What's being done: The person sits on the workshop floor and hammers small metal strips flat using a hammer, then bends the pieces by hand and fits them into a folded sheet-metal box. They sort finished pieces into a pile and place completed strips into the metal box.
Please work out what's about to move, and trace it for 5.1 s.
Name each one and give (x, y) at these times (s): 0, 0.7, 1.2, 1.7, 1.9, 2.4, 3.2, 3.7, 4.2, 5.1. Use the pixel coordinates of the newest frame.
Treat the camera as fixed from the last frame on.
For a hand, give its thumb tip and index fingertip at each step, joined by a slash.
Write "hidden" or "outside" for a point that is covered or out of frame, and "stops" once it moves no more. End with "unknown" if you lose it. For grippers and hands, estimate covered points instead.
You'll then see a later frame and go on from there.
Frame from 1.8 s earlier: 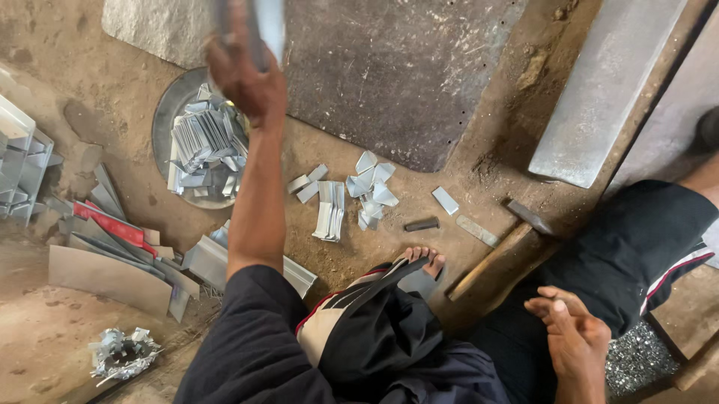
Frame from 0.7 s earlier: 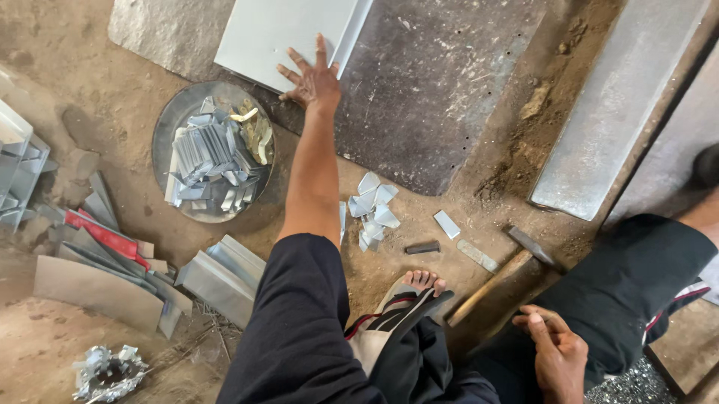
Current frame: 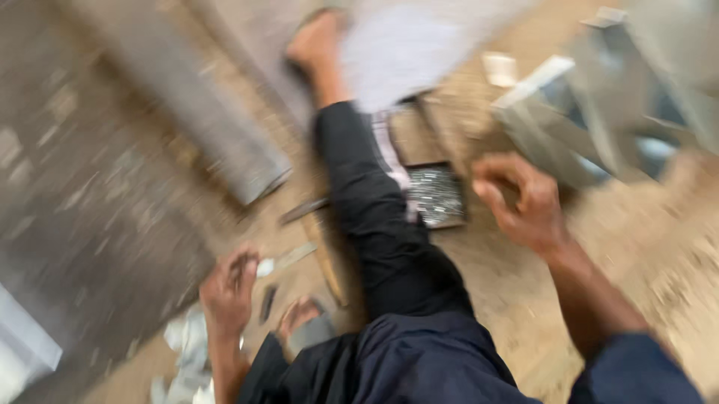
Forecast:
open square sheet-metal tray: hidden outside (271, 129) (220, 191) (218, 191) (221, 213) (254, 204) stops
left hand: (244, 263)/(239, 246) (281, 256)/(276, 231) (158, 265)/(160, 212) (175, 261)/(148, 260) (164, 262)/(155, 259) (137, 222)/(126, 216) (157, 296)/(130, 288) (327, 362)/(332, 332) (315, 401)/(321, 374) outside

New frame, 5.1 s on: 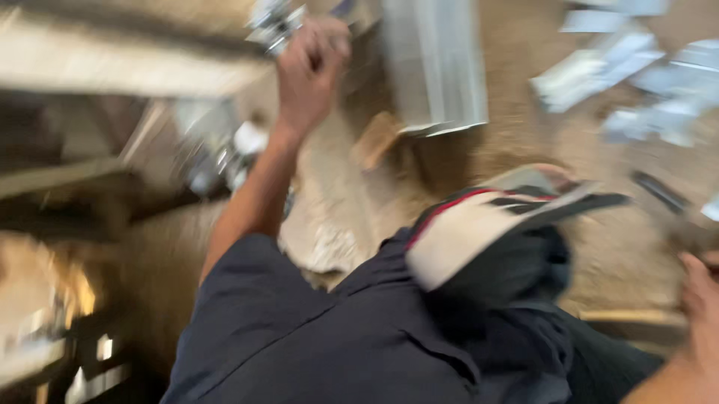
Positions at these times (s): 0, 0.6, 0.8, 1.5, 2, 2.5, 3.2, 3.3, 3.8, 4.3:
round bowl of flat metal templates: hidden (264, 196) (264, 197) (296, 146) (682, 125) (696, 275) outside stops
short worn grey metal strip: hidden hidden hidden hidden hidden (689, 339) (673, 309) (666, 310) (666, 301) (701, 320)
left hand: (338, 48)/(331, 56) (253, 207)/(266, 209) (271, 214)/(276, 205) (289, 177)/(268, 155) (601, 108)/(648, 62) (631, 224)/(684, 208) (668, 274)/outside (667, 273)/outside (658, 269)/(711, 265) (656, 231)/(705, 234)
right hand: (665, 265)/(676, 289) (639, 264)/(649, 283) (641, 266)/(652, 284) (645, 254)/(661, 270) (701, 285)/(681, 291) (666, 311)/(655, 314) (637, 280)/(642, 282) (628, 279)/(633, 282) (619, 270)/(634, 269) (650, 282)/(653, 276)

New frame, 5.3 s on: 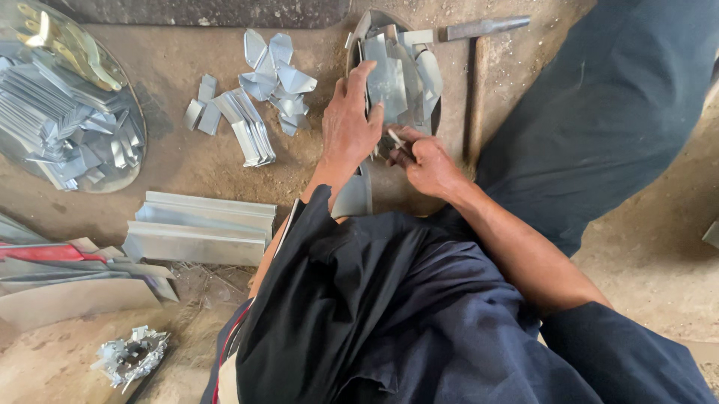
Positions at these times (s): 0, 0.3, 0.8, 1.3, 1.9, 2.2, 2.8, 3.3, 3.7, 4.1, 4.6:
small hammer with light wooden handle: (477, 84) (477, 84) (477, 84) (477, 84) (487, 123) (442, 149) (436, 146) (509, 62) (500, 72) stops
short worn grey metal strip: (397, 139) (426, 117) (426, 119) (454, 115) stops
wide blue-grey metal plate: (382, 76) (382, 76) (393, 75) (377, 71) (377, 95) (397, 108) (392, 118) (362, 91) (377, 78) hidden hidden
left hand: (377, 105)/(370, 62) (373, 107)/(372, 68) (390, 89)/(370, 78) (362, 83)/(352, 88) (364, 78)/(366, 62) (387, 93)/(389, 76) (387, 101)/(391, 85) (353, 83)/(338, 64) (384, 88)/(366, 50) (378, 106)/(370, 57) (394, 106)/(376, 56)
right hand: (395, 154)/(384, 139) (421, 128)/(412, 110) (412, 126)/(403, 116) (468, 99)/(488, 94) (499, 160)/(508, 129) (458, 178)/(462, 148) (457, 176)/(461, 146) (504, 72)/(514, 54) (437, 110)/(436, 100) (424, 132)/(419, 114) (415, 145)/(403, 121)

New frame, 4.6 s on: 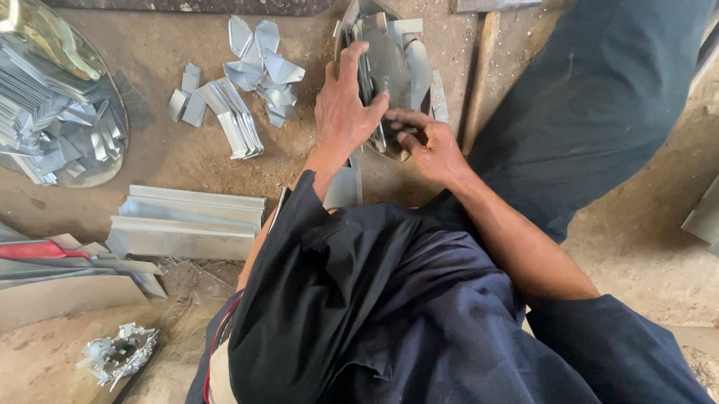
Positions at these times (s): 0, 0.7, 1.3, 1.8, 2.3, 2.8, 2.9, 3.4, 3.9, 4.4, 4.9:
long rectangular metal plate with hole: hidden hidden hidden hidden hidden (393, 89) (393, 90) (402, 110) (514, 39) (461, 41) (379, 74)
left hand: (384, 96)/(364, 44) (388, 88)/(360, 47) (370, 95)/(390, 62) (380, 93)/(380, 75) (370, 90)/(373, 61) (383, 93)/(374, 56) (381, 93)/(374, 54) (373, 93)/(371, 52) (374, 91)/(374, 53) (373, 92)/(368, 42) (371, 91)/(376, 42)
right hand: (405, 136)/(392, 112) (396, 152)/(384, 132) (400, 141)/(389, 108) (401, 138)/(397, 98) (404, 130)/(400, 116) (391, 136)/(387, 117) (391, 130)/(389, 117) (422, 133)/(428, 135) (472, 68)/(489, 73) (439, 98)/(442, 104) (414, 114)/(415, 100)

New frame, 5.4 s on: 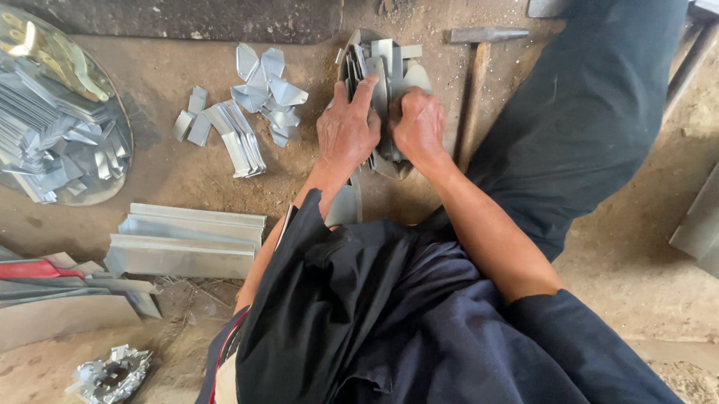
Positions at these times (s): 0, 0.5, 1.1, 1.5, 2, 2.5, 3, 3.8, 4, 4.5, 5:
metal plate with V notch: hidden hidden (487, 66) (482, 48) (489, 47) (405, 115) (390, 115) hidden hidden hidden hidden
long narrow metal strip: hidden hidden hidden hidden hidden hidden hidden hidden hidden (393, 109) (481, 93)
left hand: (371, 114)/(372, 74) (371, 113)/(372, 72) (372, 111)/(373, 73) (371, 111)/(372, 74) (371, 114)/(373, 75) (370, 114)/(370, 73) (371, 115)/(371, 72) (370, 115)/(373, 78) (371, 115)/(374, 77) (369, 113)/(373, 73) (371, 113)/(371, 57)
right hand: (396, 105)/(401, 111) (387, 105)/(399, 108) (479, 76)/(484, 81) (473, 53)/(478, 58) (482, 51)/(495, 57) (410, 128)/(415, 127) (394, 132)/(405, 135) (395, 159)/(403, 163) (393, 158)/(402, 159) (383, 157)/(391, 152) (485, 150)/(483, 147)

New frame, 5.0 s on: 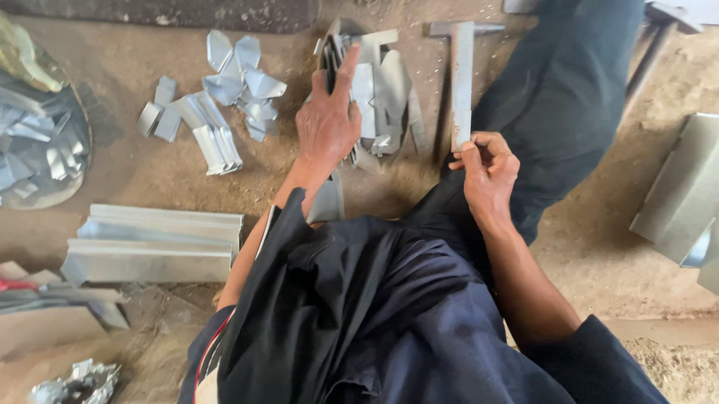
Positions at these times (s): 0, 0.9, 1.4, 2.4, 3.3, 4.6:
long narrow metal strip: (462, 86) (420, 85) (377, 114) (446, 56) (460, 21) (476, 57)
left hand: (351, 106)/(352, 47) (370, 99)/(356, 58) (373, 106)/(376, 92) (412, 56)/(415, 45) (413, 18)/(430, 2) (415, 46)/(443, 31)
right hand: (466, 144)/(464, 141) (433, 134)/(431, 132) (408, 139)/(405, 136) (486, 49)/(487, 43) (503, 20)/(506, 10) (512, 72)/(516, 60)

